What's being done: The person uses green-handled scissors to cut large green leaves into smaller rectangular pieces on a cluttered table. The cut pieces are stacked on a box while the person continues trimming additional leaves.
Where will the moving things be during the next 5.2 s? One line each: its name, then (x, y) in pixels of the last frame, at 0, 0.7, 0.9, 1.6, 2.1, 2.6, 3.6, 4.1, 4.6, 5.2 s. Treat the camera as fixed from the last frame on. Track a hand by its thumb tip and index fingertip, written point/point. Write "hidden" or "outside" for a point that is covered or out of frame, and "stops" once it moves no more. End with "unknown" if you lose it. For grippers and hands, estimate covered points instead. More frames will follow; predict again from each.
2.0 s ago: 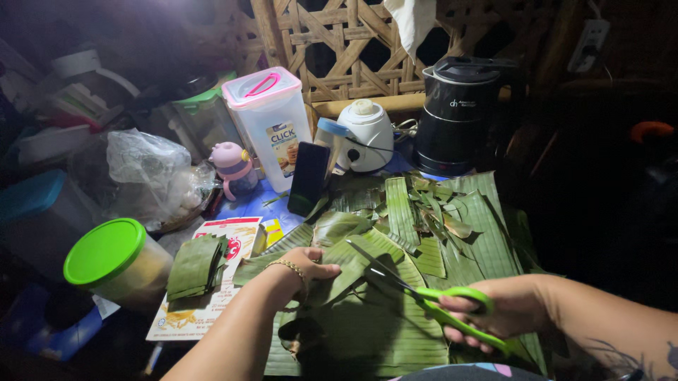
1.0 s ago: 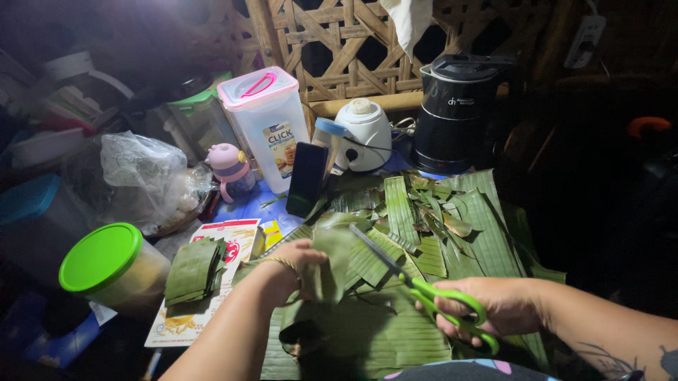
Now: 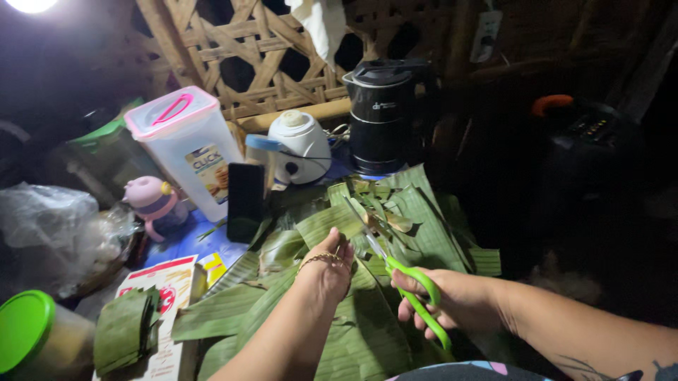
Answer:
green-handled scissors: (392, 264) (410, 258) (412, 263) (415, 267) (415, 267) (415, 267) (415, 267) (415, 267) (415, 267) (412, 259)
small rectangular banana leaf piece: (331, 224) (349, 222) (344, 234) (348, 275) (349, 275) (338, 267) (146, 300) (127, 310) (127, 325) (127, 325)
trimmed banana leaf strip: hidden hidden hidden hidden hidden hidden hidden hidden (286, 286) (322, 267)
left hand: (322, 247)/(326, 253) (338, 245)/(343, 250) (336, 251)/(341, 255) (339, 285)/(344, 288) (307, 263)/(308, 261) (333, 276)/(323, 262) (134, 310)/(114, 294) (150, 336)/(145, 317) (260, 284)/(254, 267) (314, 282)/(302, 265)
right hand: (394, 272)/(396, 295) (407, 275)/(415, 286) (414, 282)/(422, 291) (371, 265)/(373, 255) (366, 265)/(357, 253) (353, 270)/(345, 244) (169, 295)/(172, 291) (161, 303)/(163, 299) (386, 250)/(384, 236) (429, 287)/(425, 256)

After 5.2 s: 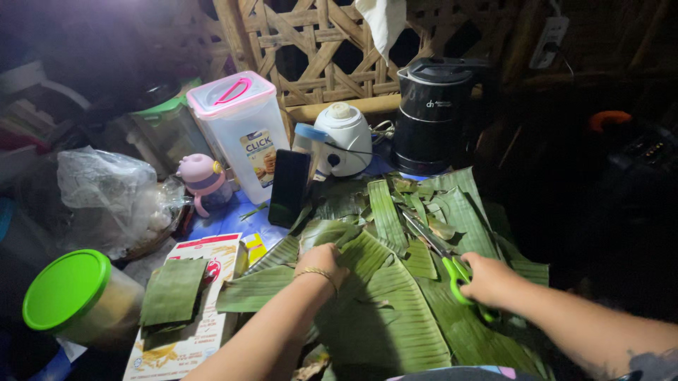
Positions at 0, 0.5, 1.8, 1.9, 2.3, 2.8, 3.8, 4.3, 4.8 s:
green-handled scissors: (449, 261) (452, 268) (437, 268) (436, 268) (442, 262) (440, 263) (396, 259) (395, 273) (394, 279)
trimmed banana leaf strip: (355, 259) (330, 240) (350, 256) (352, 257) (327, 237) (304, 246) (312, 234) (313, 255) (309, 257)
left hand: (346, 273)/(335, 256) (322, 245)/(317, 232) (347, 256)/(342, 247) (346, 257)/(340, 246) (318, 233)/(319, 225) (267, 242)/(278, 235) (286, 266)/(287, 266) (295, 277)/(296, 278) (306, 268)/(306, 269)
right hand: (464, 292)/(461, 260) (475, 287)/(467, 291) (449, 285)/(448, 290) (446, 289)/(443, 291) (453, 277)/(450, 284) (459, 268)/(453, 290) (405, 263)/(398, 288) (401, 275)/(408, 305) (399, 291)/(402, 302)

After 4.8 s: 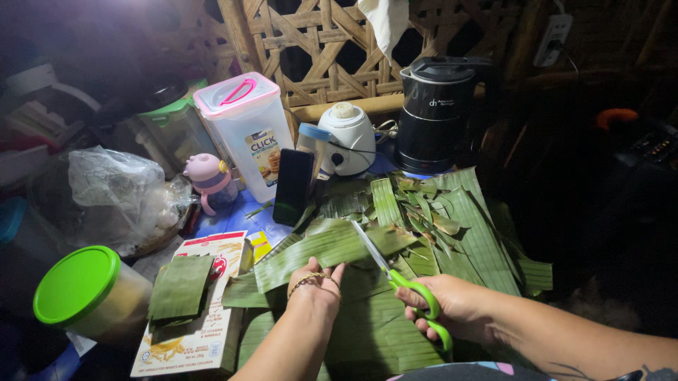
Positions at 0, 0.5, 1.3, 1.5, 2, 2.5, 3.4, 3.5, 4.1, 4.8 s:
green-handled scissors: (393, 277) (420, 275) (399, 300) (396, 301) (398, 310) (409, 274) (434, 269) (430, 268) hidden hidden
trimmed banana leaf strip: (312, 255) (323, 256) (340, 280) (339, 281) (340, 287) (321, 276) (368, 274) (370, 274) (306, 260) (189, 265)
left hand: (309, 267)/(310, 267) (318, 244)/(319, 229) (332, 280)/(317, 268) (332, 282)/(314, 271) (334, 287)/(315, 275) (316, 260)/(311, 248) (362, 281)/(338, 252) (361, 279)/(344, 255) (290, 259)/(281, 249) (190, 295)/(186, 267)
right hand: (398, 290)/(402, 300) (435, 284)/(437, 299) (417, 305)/(434, 322) (412, 306)/(436, 322) (414, 327)/(423, 330) (426, 302)/(419, 288) (443, 290)/(443, 271) (425, 285)/(426, 268) (309, 259)/(311, 259) (195, 279)/(194, 269)

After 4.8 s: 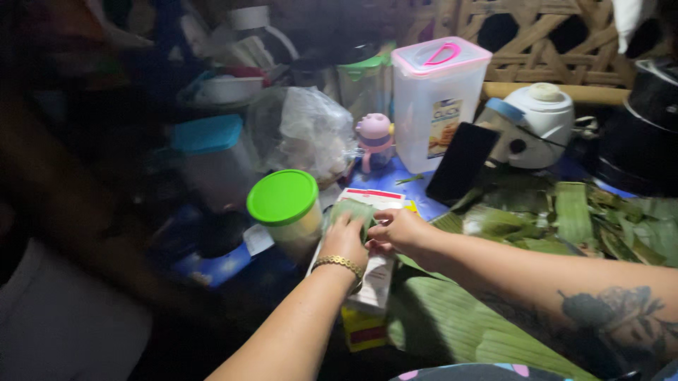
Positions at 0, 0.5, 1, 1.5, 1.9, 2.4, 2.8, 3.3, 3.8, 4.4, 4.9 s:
trimmed banana leaf strip: (352, 217) (344, 235) stops
large banana leaf: (487, 333) (487, 333) (563, 323) (593, 307) (574, 273) (602, 262) (530, 305) (510, 308) (523, 309) (556, 304) (537, 300)
left hand: (358, 244)/(359, 218) (417, 245)/(426, 227) (500, 304)/(499, 259) (486, 290)/(490, 233) outside/(647, 258) (598, 191)/(604, 189) (483, 238)/(483, 251) (458, 277)/(443, 245) (467, 276)/(461, 258) (470, 283)/(465, 260) (463, 289)/(456, 276)
right hand: (370, 231)/(365, 222) (581, 299)/(585, 279) (607, 287)/(595, 278) outside/(673, 248) (640, 228)/(626, 229) outside (608, 209)/(613, 167) (620, 260)/(629, 235) (641, 255)/(644, 232) outside/(665, 315) (502, 281)/(492, 275)

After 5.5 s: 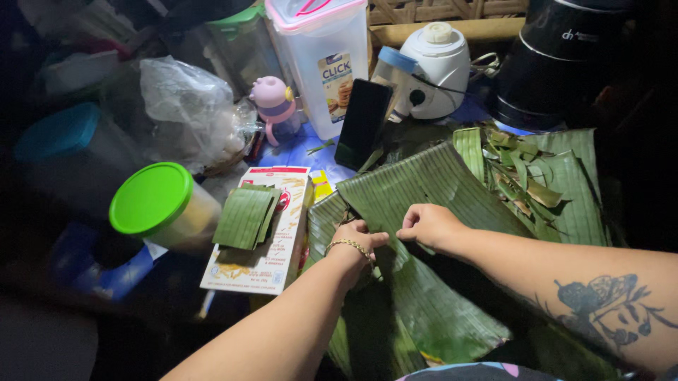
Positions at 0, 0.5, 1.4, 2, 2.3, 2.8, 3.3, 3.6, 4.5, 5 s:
large banana leaf: (440, 243) (444, 227) (458, 207) (479, 211) (479, 211) (479, 211) (473, 209) (468, 204) (475, 202) (462, 208)
long banana leaf strip: (424, 296) (428, 297) (289, 170) (419, 217) (433, 243) (424, 253) (428, 257) (433, 258) (365, 227) (324, 197)
left hand: (388, 238)/(376, 234) (395, 239)/(361, 226) (305, 155)/(298, 142) (372, 197)/(372, 198) (382, 220)/(383, 223) (396, 225)/(379, 220) (392, 229)/(375, 216) (395, 229)/(378, 216) (333, 178)/(315, 153) (260, 147)/(250, 124)
right hand: (400, 236)/(411, 233) (397, 237)/(412, 233) (402, 235)/(393, 193) (417, 230)/(414, 201) (437, 247)/(435, 216) (424, 255)/(424, 217) (430, 221)/(430, 212) (424, 223)/(431, 217) (427, 227)/(430, 205) (426, 228)/(427, 206)

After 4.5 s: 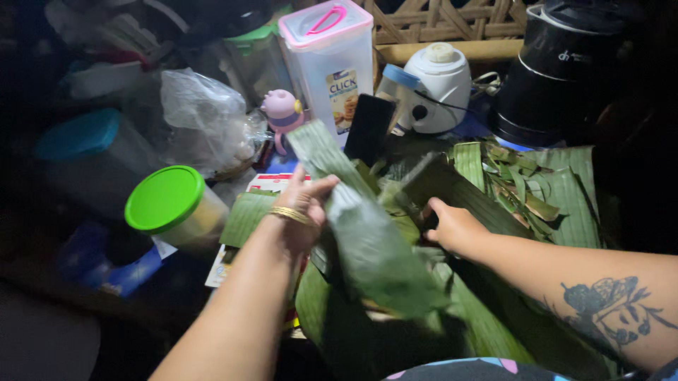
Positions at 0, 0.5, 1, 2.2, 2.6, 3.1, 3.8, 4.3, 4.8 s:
large banana leaf: (471, 212) (459, 217) (462, 216) (475, 234) (470, 232) (469, 242) (441, 274) (443, 273) (452, 280)
long banana leaf strip: (366, 233) (326, 202) (383, 220) (512, 217) (516, 216) (493, 229) (454, 265) (436, 250) (440, 255)
left hand: (335, 185)/(320, 161) (268, 152)/(259, 131) (336, 182)/(322, 159) (399, 216)/(401, 211) (412, 211)/(406, 224) (408, 202)/(398, 200) (384, 205)/(372, 208) (404, 212)/(386, 207) (409, 212)/(398, 214)
right hand: (427, 237)/(430, 215) (425, 237)/(427, 216) (422, 216)/(423, 204) (519, 208)/(508, 187) (494, 196)/(475, 177) (490, 222)/(467, 192) (439, 243)/(431, 207) (432, 222)/(437, 192) (439, 219)/(436, 201)

